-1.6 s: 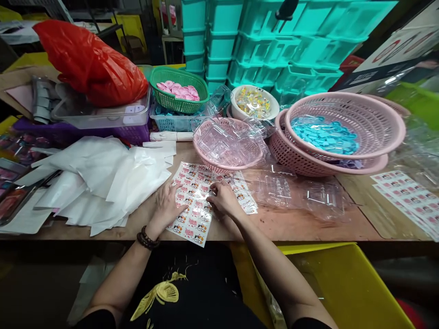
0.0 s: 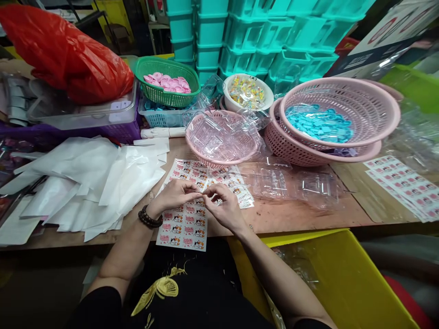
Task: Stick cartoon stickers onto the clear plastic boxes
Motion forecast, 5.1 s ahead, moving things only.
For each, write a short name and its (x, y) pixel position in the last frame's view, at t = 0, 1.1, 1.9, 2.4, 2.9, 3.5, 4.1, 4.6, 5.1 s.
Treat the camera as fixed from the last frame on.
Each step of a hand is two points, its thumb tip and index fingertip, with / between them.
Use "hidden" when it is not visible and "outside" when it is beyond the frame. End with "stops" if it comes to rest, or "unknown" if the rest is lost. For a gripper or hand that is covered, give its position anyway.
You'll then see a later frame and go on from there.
cartoon sticker sheet: (184, 218) (157, 200) (157, 200) (157, 200) (157, 200) (157, 200) (157, 200) (157, 200) (171, 199)
clear plastic clamshell box: (230, 181) (228, 193) (208, 199) (204, 200) (200, 198) (196, 197) (197, 196) (244, 242) (281, 278)
small cartoon sticker: (204, 196) (233, 203) (215, 202) (213, 191) (206, 197) (201, 198) (202, 198) hidden hidden
left hand: (200, 195)/(200, 195) (214, 176)/(218, 186) (198, 191)/(203, 190) (209, 215)/(208, 191) (188, 185)/(194, 185) (183, 186)/(191, 184) (197, 193)/(193, 184) (199, 214)/(189, 183) (169, 196)/(152, 181)
right hand: (204, 195)/(202, 196) (231, 210)/(222, 203) (218, 201)/(224, 203) (220, 183)/(223, 185) (214, 195)/(219, 198) (207, 196)/(212, 198) (207, 196)/(212, 199) unknown

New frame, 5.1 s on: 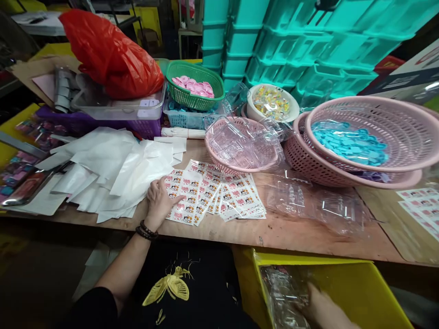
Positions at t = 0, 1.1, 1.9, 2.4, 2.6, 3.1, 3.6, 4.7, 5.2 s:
cartoon sticker sheet: (182, 196) (193, 216) (196, 215) (201, 216) (196, 222) (195, 201) (186, 195) stops
clear plastic clamshell box: (289, 195) (289, 195) (289, 195) (289, 195) (289, 195) (250, 195) (235, 195) (204, 195) (213, 189)
small cartoon sticker: hidden (196, 189) (202, 192) (201, 185) hidden hidden hidden hidden (236, 212)
left hand: (181, 194)/(166, 176) (195, 194)/(195, 190) (201, 195)/(197, 191) (205, 193)/(202, 184) (201, 193)/(196, 183) (203, 185)/(192, 164) (222, 186)/(221, 185) unknown
right hand: (288, 282)/(294, 285) (197, 191)/(200, 185) (199, 195)/(208, 187) (203, 185)/(204, 185) (197, 192)/(196, 192) (263, 201)/(279, 189) unknown

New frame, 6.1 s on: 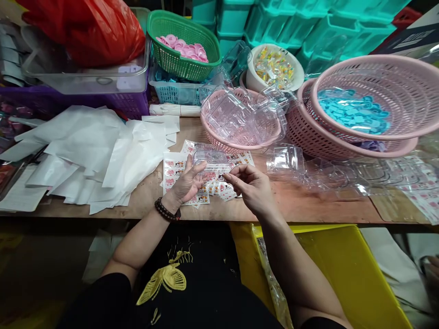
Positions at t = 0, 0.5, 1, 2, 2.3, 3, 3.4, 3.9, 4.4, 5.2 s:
cartoon sticker sheet: (184, 179) (184, 179) (184, 179) (141, 172) (157, 192) (199, 193) (206, 208) (197, 210) (208, 219) (209, 218)
clear plastic clamshell box: (210, 164) (211, 164) (216, 174) hidden hidden (225, 177) (225, 177) (225, 177) (217, 175) (214, 176)
small cartoon sticker: hidden hidden hidden hidden hidden hidden (217, 190) (272, 195) (216, 174) (215, 174)
left hand: (206, 163)/(195, 148) (207, 163)/(195, 145) (215, 185)/(203, 150) (149, 174)/(152, 166) (148, 187)/(154, 179) (198, 201)/(196, 163) (207, 201)/(185, 207) (192, 204)/(185, 205) (202, 216)/(203, 217) (203, 216)/(205, 217)
right hand: (223, 173)/(231, 177) (219, 174)/(229, 174) (225, 168)/(221, 175) (188, 173)/(187, 147) (172, 181)/(165, 140) (210, 188)/(216, 183) (224, 193)/(222, 192) (270, 199)/(268, 196) (212, 172)/(222, 176) (215, 172)/(220, 175)

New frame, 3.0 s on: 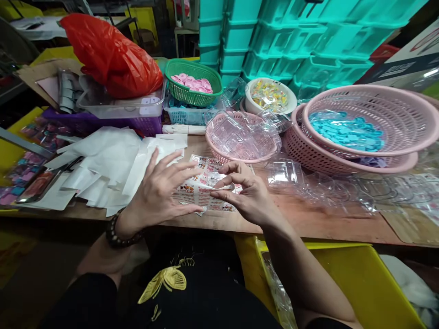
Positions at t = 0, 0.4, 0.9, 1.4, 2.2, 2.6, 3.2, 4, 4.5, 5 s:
cartoon sticker sheet: (200, 195) (206, 208) (199, 217) (210, 227) (212, 227) (217, 227) (217, 228) (219, 220) (225, 224) (223, 227)
clear plastic clamshell box: (216, 174) (216, 174) (216, 174) (217, 183) (215, 185) (219, 187) (224, 188) (222, 184) stops
small cartoon sticker: hidden (216, 195) (263, 200) (218, 185) (218, 185) (218, 187) hidden hidden hidden hidden
small cartoon sticker: hidden hidden hidden hidden hidden hidden hidden hidden (229, 203) (237, 191)
left hand: (200, 203)/(199, 172) (208, 203)/(189, 209) (195, 211)/(189, 212) (205, 223)/(205, 224) (206, 223)/(208, 224) (210, 222)/(210, 223) (208, 221)/(206, 223) (216, 206)/(218, 206) (225, 204)/(216, 214) unknown
right hand: (210, 191)/(215, 189) (222, 197)/(221, 196) (261, 203)/(260, 201) (214, 182)/(223, 187) (217, 183)/(222, 186) (219, 185)/(222, 188) (238, 179)/(245, 183) (226, 214)/(227, 196) (235, 208)/(232, 208) (235, 193)/(232, 193)

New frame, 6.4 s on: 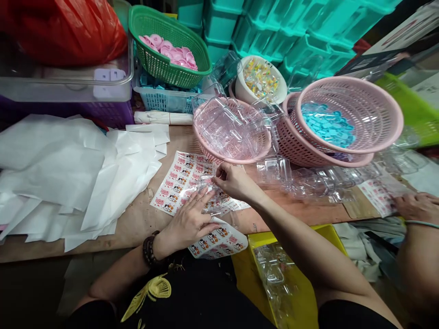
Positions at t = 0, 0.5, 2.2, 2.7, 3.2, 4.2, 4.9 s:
cartoon sticker sheet: (217, 239) (219, 240) hidden outside (308, 302) (230, 248) (226, 245)
clear plastic clamshell box: (209, 194) (218, 191) (211, 182) (306, 255) (299, 273) hidden hidden
clear plastic clamshell box: (274, 172) (274, 172) (274, 172) (274, 172) (274, 172) (276, 170) (266, 182)
right hand: (214, 178)/(218, 179) (233, 176)/(232, 177) (220, 189)/(216, 173) (297, 237)/(279, 227) (323, 265)/(308, 267) (268, 177)/(292, 165) (274, 175)/(282, 184)

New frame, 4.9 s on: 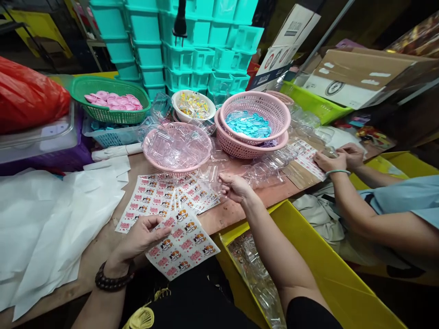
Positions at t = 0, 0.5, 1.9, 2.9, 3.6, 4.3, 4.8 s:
cartoon sticker sheet: (180, 243) (150, 253) (166, 238) (167, 241) (167, 242) (166, 240) (154, 262)
clear plastic clamshell box: (214, 180) (160, 201) (161, 203) (161, 201) (162, 201) (163, 198) (161, 203)
left hand: (172, 228)/(168, 232) (148, 241)/(141, 249) (157, 239)/(153, 244) (158, 242)/(159, 242) (163, 235)/(159, 239) (164, 234)/(160, 236) (145, 258)/(149, 252)
right hand: (213, 173)/(221, 178) (164, 200)/(168, 200) (158, 197)/(169, 199) (157, 196)/(168, 200) (163, 197)/(165, 197) (165, 192)/(173, 188) (157, 197)/(163, 186)

